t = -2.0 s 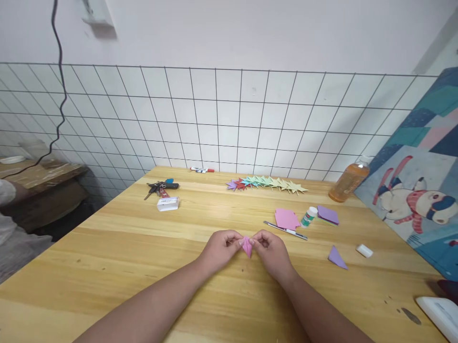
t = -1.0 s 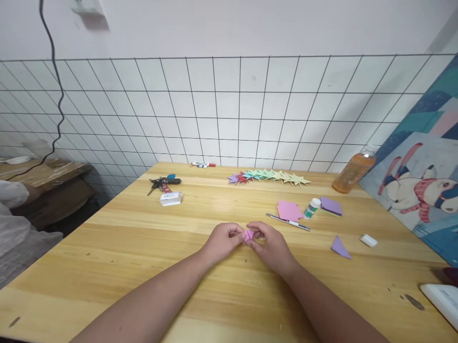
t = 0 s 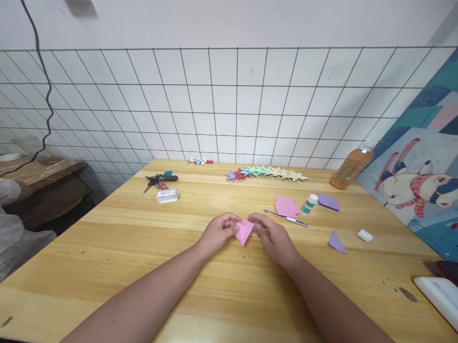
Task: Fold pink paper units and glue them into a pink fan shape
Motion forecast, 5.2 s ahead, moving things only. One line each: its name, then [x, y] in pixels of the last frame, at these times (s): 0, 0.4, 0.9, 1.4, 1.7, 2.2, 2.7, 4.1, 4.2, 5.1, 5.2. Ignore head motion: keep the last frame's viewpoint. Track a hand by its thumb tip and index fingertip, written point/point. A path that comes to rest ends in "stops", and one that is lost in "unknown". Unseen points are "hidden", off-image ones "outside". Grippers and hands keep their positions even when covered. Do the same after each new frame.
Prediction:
folded pink paper unit: [244, 232] [243, 237] [243, 237] [244, 236] [244, 236] [244, 237] [242, 241] [244, 234] [245, 233] stops
left hand: [243, 227]/[243, 223] [244, 232]/[245, 229] [244, 232]/[246, 225] [245, 231]/[245, 222] [245, 230]/[245, 222] [245, 230]/[245, 221] [245, 229]/[244, 220] [249, 237]/[246, 220] [249, 236]/[246, 220] [249, 234]/[247, 232] [248, 234]/[245, 234]
right hand: [258, 228]/[249, 218] [251, 235]/[245, 233] [249, 235]/[246, 221] [249, 233]/[245, 225] [248, 233]/[246, 228] [249, 231]/[244, 229] [248, 234]/[242, 232] [249, 230]/[249, 231] [249, 229]/[249, 229] [248, 230]/[247, 232] [247, 231]/[246, 232]

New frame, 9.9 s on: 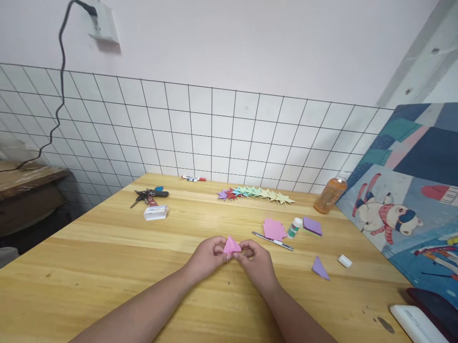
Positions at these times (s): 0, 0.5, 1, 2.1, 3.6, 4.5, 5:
folded pink paper unit: [231, 247] [231, 246] [229, 246] [229, 246] [232, 250] [234, 260] [234, 259]
left hand: [234, 255]/[233, 249] [236, 257]/[234, 248] [235, 253]/[233, 247] [236, 255]/[234, 249] [237, 260]/[233, 255] [237, 267]/[232, 273] [236, 267]/[234, 274]

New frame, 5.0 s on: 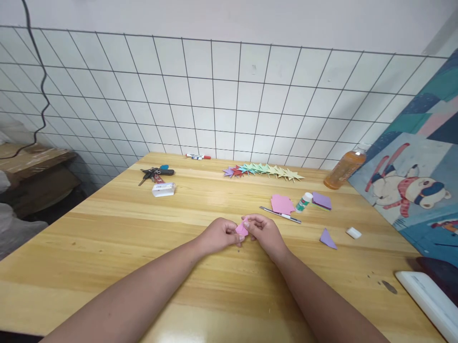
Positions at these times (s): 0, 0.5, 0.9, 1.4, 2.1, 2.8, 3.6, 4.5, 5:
folded pink paper unit: [242, 231] [240, 222] [236, 217] [239, 224] [243, 233] [238, 229] [238, 221] [235, 221] [237, 225]
left hand: [245, 237]/[242, 243] [244, 230]/[243, 236] [241, 224]/[241, 226] [245, 230]/[243, 235] unknown
right hand: [245, 223]/[243, 219] [245, 223]/[245, 229] [247, 220]/[243, 220] [245, 225]/[244, 229] [244, 226]/[246, 231] [243, 233]/[240, 226] [245, 229]/[242, 216] [244, 233]/[238, 223] [246, 228]/[240, 221]

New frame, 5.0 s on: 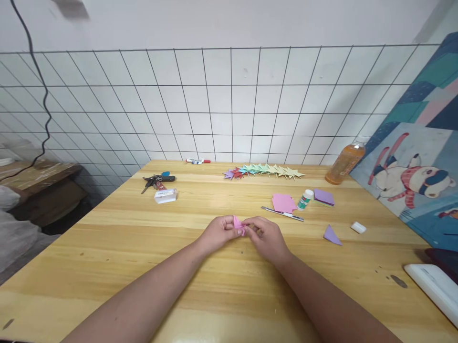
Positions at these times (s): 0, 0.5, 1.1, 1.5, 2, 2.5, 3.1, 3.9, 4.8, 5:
left hand: [245, 231]/[247, 226] [245, 231]/[245, 229] [246, 229]/[245, 230] [247, 231]/[245, 233] [247, 232]/[246, 237] [245, 228]/[244, 233] [244, 227]/[243, 229] [245, 230]/[244, 232] [248, 232]/[246, 227] [247, 230]/[248, 227]
right hand: [247, 229]/[242, 223] [247, 229]/[243, 228] [246, 225]/[245, 222] [246, 226]/[244, 227] [247, 226]/[247, 230] stops

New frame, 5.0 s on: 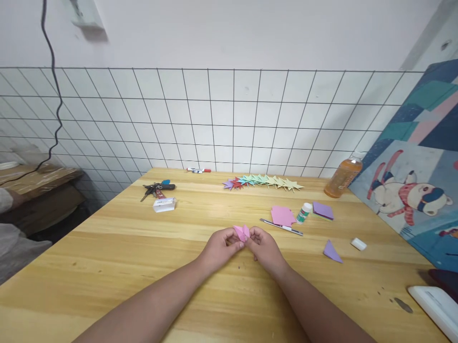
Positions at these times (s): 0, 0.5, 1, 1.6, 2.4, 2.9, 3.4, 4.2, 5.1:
folded pink paper unit: [242, 233] [243, 237] [243, 236] [247, 244] [242, 236] [237, 237] [240, 244] [244, 247] [209, 215]
left hand: [245, 244]/[246, 240] [244, 243]/[243, 245] [243, 242]/[244, 246] [246, 250]/[245, 257] [240, 244]/[242, 242] [242, 242]/[239, 245] [244, 248]/[241, 252] [244, 248]/[243, 250] [211, 212]/[211, 205]
right hand: [243, 237]/[246, 241] [246, 235]/[247, 238] [243, 241]/[244, 240] [244, 245]/[248, 249] [246, 239]/[250, 244] [243, 241]/[244, 240] [245, 239]/[248, 244] [244, 237]/[246, 242] [278, 225]/[276, 222]

